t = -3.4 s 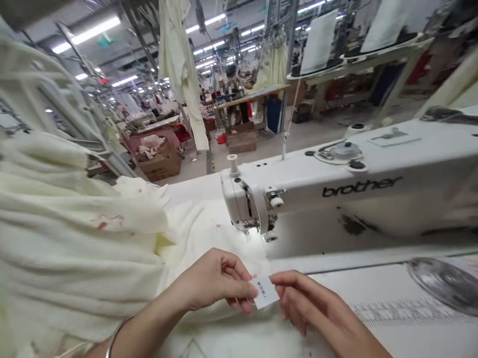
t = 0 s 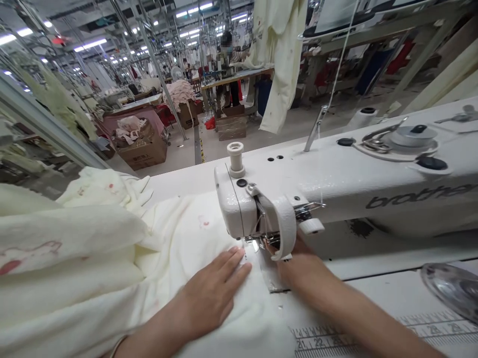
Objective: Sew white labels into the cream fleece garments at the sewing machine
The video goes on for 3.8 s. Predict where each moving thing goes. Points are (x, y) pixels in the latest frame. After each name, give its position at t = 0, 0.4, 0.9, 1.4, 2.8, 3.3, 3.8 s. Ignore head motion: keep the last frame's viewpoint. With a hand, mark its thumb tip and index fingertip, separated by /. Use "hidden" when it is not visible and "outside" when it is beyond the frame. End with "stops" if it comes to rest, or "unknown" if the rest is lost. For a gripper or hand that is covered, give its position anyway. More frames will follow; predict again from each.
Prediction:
small white printed label: (247, 256) (241, 251) (241, 248) (240, 246) (229, 246) (229, 246) hidden
cream fleece garment: (138, 273) (135, 268) (131, 265) (132, 264) (127, 257) stops
left hand: (224, 289)/(249, 266) (224, 283)/(247, 262) (224, 281)/(246, 258) (225, 275)/(244, 257) unknown
right hand: (272, 241)/(253, 241) (273, 270)/(249, 255) stops

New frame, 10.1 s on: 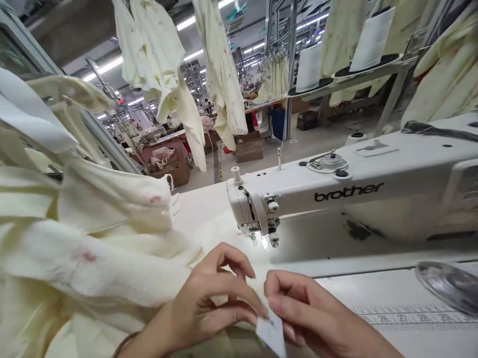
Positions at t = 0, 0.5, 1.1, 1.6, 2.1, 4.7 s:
cream fleece garment: (105, 259) (136, 259) (159, 248) (166, 248) (168, 248) (159, 237)
small white printed label: (271, 331) (262, 280) (262, 263) (262, 266) (261, 267) (256, 250)
left hand: (263, 325)/(264, 301) (262, 269)/(251, 281) (257, 259)/(254, 264) (258, 264)/(255, 267) (257, 264)/(254, 268) (245, 277)/(254, 256)
right hand: (264, 284)/(274, 311) (278, 278)/(277, 289) (282, 287)/(273, 280) (280, 286)/(267, 273) (281, 286)/(267, 272) unknown

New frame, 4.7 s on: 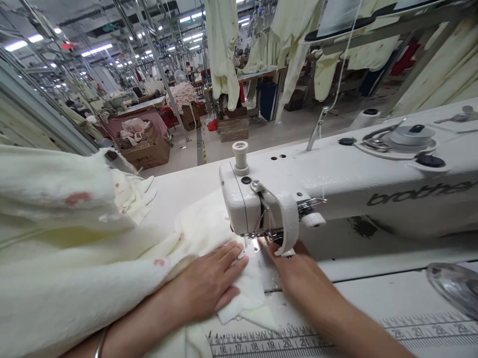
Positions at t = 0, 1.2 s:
left hand: (235, 289)/(246, 261) (236, 268)/(242, 248)

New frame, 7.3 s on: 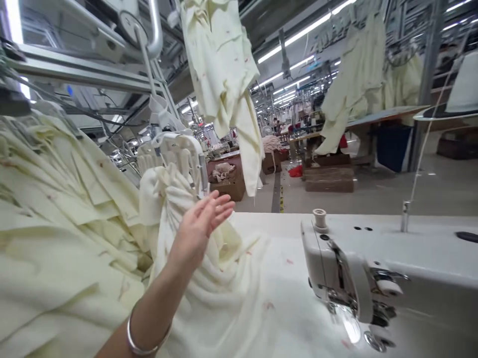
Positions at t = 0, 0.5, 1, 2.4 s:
cream fleece garment: (220, 278) (214, 275) (210, 273) (227, 267)
small white printed label: hidden hidden outside (322, 308)
left hand: (221, 203)/(226, 197) (206, 194)/(200, 195) outside (319, 300)/(309, 304)

